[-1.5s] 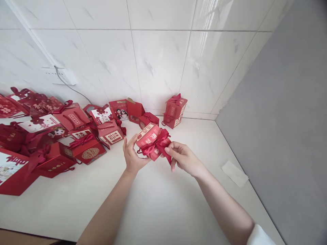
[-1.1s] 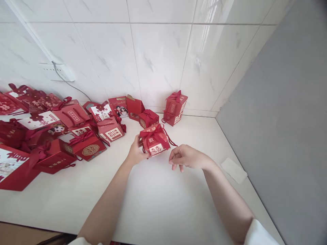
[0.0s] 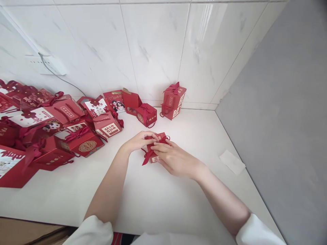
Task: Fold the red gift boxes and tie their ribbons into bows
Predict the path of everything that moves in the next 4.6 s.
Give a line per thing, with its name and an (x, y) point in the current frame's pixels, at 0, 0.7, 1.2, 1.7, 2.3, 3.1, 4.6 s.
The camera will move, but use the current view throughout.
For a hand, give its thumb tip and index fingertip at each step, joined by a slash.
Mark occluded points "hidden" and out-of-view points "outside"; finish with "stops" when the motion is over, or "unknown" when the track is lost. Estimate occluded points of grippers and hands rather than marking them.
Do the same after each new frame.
red gift box with ribbon bow and cord handles: (156, 147) (159, 148) (158, 149) (159, 149) (161, 155) (158, 158) (156, 154)
left hand: (159, 140)/(159, 142) (160, 150)/(158, 143) (151, 140)/(154, 135) (162, 143)/(159, 143) (162, 151)/(161, 152) (155, 146)/(157, 138) (156, 145)/(147, 147)
right hand: (159, 159)/(151, 156) (169, 174)/(162, 170) (180, 146)/(176, 151) (166, 137)/(166, 142) (165, 140)/(169, 146) (170, 138)/(168, 137) (165, 146)/(162, 150)

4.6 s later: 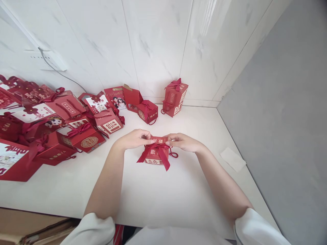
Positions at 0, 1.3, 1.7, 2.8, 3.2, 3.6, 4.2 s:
red gift box with ribbon bow and cord handles: (156, 150) (155, 153) (159, 150) (167, 120) (169, 119) (167, 121) (157, 120)
left hand: (156, 141)/(148, 144) (148, 130)/(145, 130) (162, 160)/(158, 135) (165, 128)/(163, 117) (163, 131)/(159, 117) (161, 133)/(160, 117) (157, 121)/(159, 119)
right hand: (166, 143)/(162, 146) (171, 132)/(169, 137) (173, 136)/(170, 135) (171, 126)/(171, 117) (175, 121)/(169, 119) (173, 124)/(172, 117) (167, 132)/(169, 116)

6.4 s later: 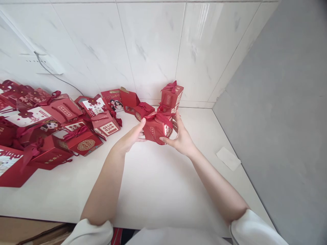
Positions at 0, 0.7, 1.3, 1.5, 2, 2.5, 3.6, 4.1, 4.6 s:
red gift box with ribbon bow and cord handles: (158, 128) (154, 140) (156, 141) (155, 137) (155, 136) (156, 144) (158, 150) stops
left hand: (146, 119)/(153, 122) (144, 143)/(145, 141) (134, 130)/(133, 130) (131, 128)/(129, 129) (128, 129)/(127, 127) (138, 132)/(137, 131) (160, 144)/(155, 133) (162, 146)/(156, 140) unknown
right hand: (161, 138)/(177, 109) (174, 138)/(170, 133) (179, 127)/(181, 131) (180, 126)/(182, 130) (184, 127)/(186, 130) (174, 131)/(170, 130) (164, 171)/(151, 166) (161, 189)/(150, 173) (158, 193)/(152, 176)

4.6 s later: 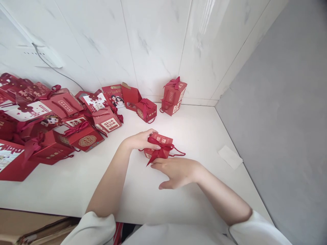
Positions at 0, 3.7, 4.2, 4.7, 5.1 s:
red gift box with ribbon bow and cord handles: (175, 91) (170, 96) (175, 166) (164, 152) (162, 151)
right hand: (160, 190)/(154, 173) (177, 113)/(183, 75) (194, 171)/(168, 137) (181, 136)/(172, 131) (171, 143)/(174, 142)

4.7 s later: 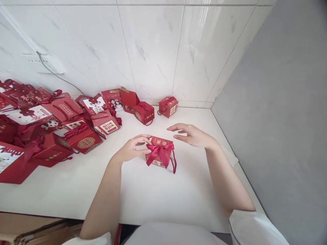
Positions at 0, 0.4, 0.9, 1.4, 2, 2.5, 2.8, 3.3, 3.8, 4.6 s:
red gift box with ribbon bow and cord handles: (160, 152) (159, 151) (161, 140) (159, 137) (158, 136) (159, 135) (158, 136) (158, 135) (157, 139) (156, 119)
left hand: (151, 151)/(151, 147) (152, 140)/(148, 145) (156, 131)/(152, 136) (155, 130)/(147, 135) (152, 126)/(148, 131) (157, 131)/(157, 130) (156, 132)/(157, 131) (158, 129)/(156, 131) (154, 148)/(154, 123) (150, 127)/(147, 107)
right hand: (176, 136)/(167, 131) (167, 143)/(170, 143) (170, 128)/(170, 126) (168, 126)/(166, 124) (172, 123)/(172, 125) (162, 133)/(163, 135) (164, 134)/(162, 139) (163, 141)/(160, 145) (168, 144)/(166, 127) (164, 125)/(165, 126)

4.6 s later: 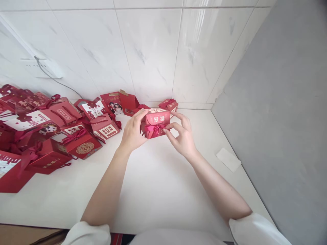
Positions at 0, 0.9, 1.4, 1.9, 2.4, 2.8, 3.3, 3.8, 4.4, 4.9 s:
red gift box with ribbon bow and cord handles: (156, 122) (154, 121) (159, 131) (160, 148) (160, 148) (159, 147) (159, 148) (159, 148) (159, 149) (156, 139)
left hand: (150, 131)/(147, 111) (158, 136)/(143, 108) (157, 144)/(153, 119) (160, 139)/(158, 141) (158, 143)/(158, 144) (157, 144)/(158, 144) (152, 140)/(153, 137) (153, 142)/(148, 145) (150, 143)/(147, 145) (148, 152)/(150, 124)
right hand: (165, 129)/(167, 130) (167, 135)/(170, 125) (169, 125)/(171, 129) (166, 130)/(170, 135) (164, 142)/(164, 144) (167, 146)/(167, 151) (171, 141)/(173, 145) (157, 143)/(157, 144) (158, 144)/(157, 144) (165, 150)/(162, 120)

